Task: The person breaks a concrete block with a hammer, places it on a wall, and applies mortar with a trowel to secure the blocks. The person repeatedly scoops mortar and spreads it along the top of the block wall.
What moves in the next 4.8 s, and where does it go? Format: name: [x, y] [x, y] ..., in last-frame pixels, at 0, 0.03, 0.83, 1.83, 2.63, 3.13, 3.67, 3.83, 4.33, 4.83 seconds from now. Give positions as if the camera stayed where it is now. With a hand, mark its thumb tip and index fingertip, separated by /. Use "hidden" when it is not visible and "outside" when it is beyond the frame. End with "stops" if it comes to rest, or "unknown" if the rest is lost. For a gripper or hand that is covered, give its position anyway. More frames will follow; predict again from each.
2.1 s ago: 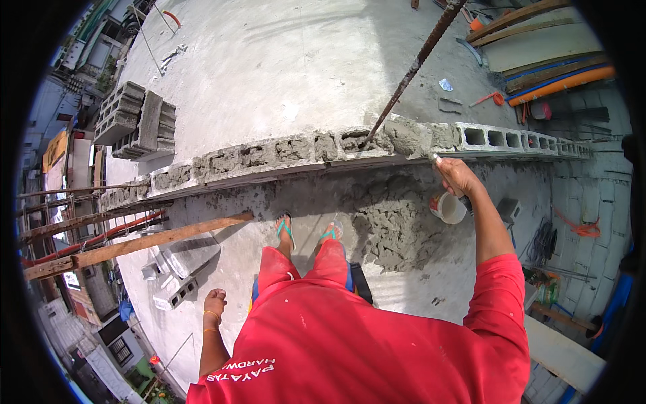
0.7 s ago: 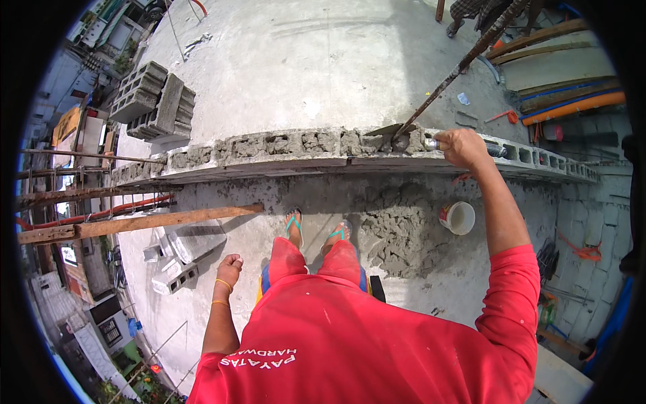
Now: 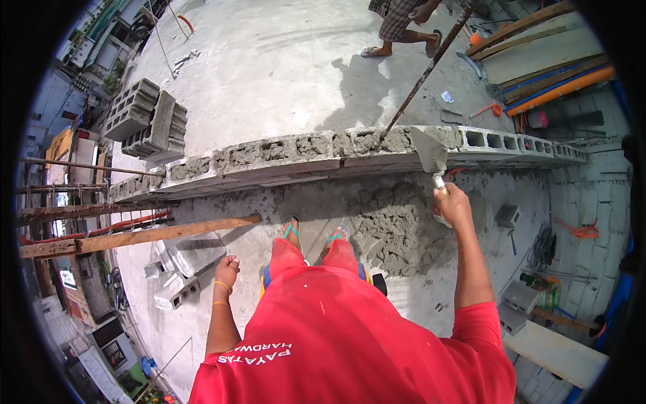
metal trowel with wooden handle: [435, 169] [433, 171] [344, 159] [384, 175] [454, 159] [479, 152] [523, 209] [522, 233] [520, 234] [531, 226]
left hand: [238, 262]/[238, 261] [238, 261]/[237, 260] [222, 248]/[224, 248] [211, 239]/[213, 238] [248, 261]/[248, 260] [258, 242]/[257, 242] [305, 217]/[303, 219] [343, 207]/[340, 207] [416, 309]/[415, 314] [478, 269]/[469, 269]
right hand: [433, 188]/[440, 187] [434, 192]/[442, 189] [340, 184]/[352, 176] [390, 195]/[392, 193] [453, 175]/[453, 181] [476, 161]/[474, 168] [514, 224]/[512, 230] [515, 250]/[513, 254] [520, 246]/[522, 245] [535, 242]/[537, 238]

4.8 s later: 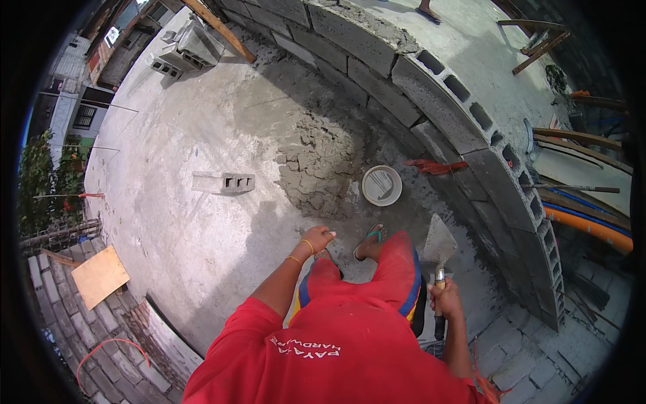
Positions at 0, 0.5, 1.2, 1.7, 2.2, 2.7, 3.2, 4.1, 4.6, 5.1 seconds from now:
metal trowel with wooden handle: [440, 265] [423, 188] [376, 177] [373, 171] [360, 227] [362, 197] [341, 219] [318, 215] [358, 188] [301, 198]
white plastic bucket: [382, 186] [382, 186] [368, 205] [293, 238] [267, 224] stops
left hand: [336, 239]/[330, 235] [373, 219]/[360, 223] [362, 225]/[358, 221] [296, 260]/[294, 259] [271, 240]/[274, 238] [357, 247]/[357, 246] [385, 257]/[381, 256] [384, 254]/[381, 254] [385, 250]/[382, 249] [371, 254]/[368, 253]
right hand: [427, 290]/[435, 290] [428, 207]/[431, 199] [390, 182]/[388, 178] [380, 178]/[380, 173] [360, 237]/[362, 234] [368, 201]/[366, 204] [345, 228]/[347, 226] [319, 226]/[321, 224] [357, 197]/[358, 196] [298, 207]/[301, 206]

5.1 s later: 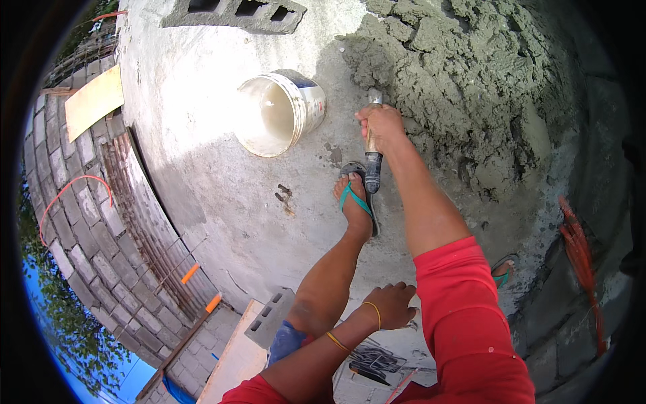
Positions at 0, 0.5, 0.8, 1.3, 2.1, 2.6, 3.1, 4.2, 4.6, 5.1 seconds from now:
metal trowel with wooden handle: [374, 101] [472, 188] [395, 159] [504, 218] [516, 168] [511, 165] [482, 167] [438, 273] [424, 286] [448, 280]
left hand: [413, 312]/[410, 294] [424, 323]/[420, 307] [413, 319]/[410, 301] [434, 330]/[432, 311] [447, 327]/[449, 304] [454, 316]/[455, 292] [375, 236]/[377, 226] [370, 83]/[378, 89] [274, 102]/[281, 106] [514, 156]/[484, 132]
right hand: [356, 114]/[363, 113] [456, 201]/[462, 200] [379, 177]/[386, 174] [502, 233]/[499, 235] [520, 183]/[512, 208] [508, 175]/[510, 203] [481, 173]/[489, 197] [433, 291]/[427, 301] [416, 300]/[411, 309] [428, 298]/[433, 300]

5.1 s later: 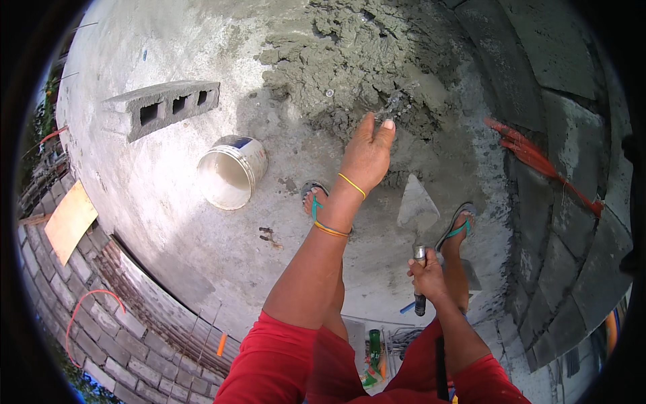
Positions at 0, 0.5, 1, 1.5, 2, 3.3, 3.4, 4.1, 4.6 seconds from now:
metal trowel with wooden handle: [418, 234] [423, 210] [418, 215] [406, 176] [406, 173] [582, 286] [609, 289] hidden hidden
left hand: [390, 120]/[371, 115] [401, 281]/[396, 271] [398, 265]/[392, 258] [399, 269]/[392, 262] [402, 263]/[397, 255] [361, 272]/[356, 260] [363, 274]/[357, 262] [359, 281]/[352, 269] [337, 278]/[334, 267]
right hand: [410, 256]/[416, 256] [412, 224]/[415, 222] [405, 237]/[412, 234] [396, 187]/[405, 183] [404, 181]/[412, 188] [561, 328]/[564, 318] [586, 332]/[589, 321] unknown

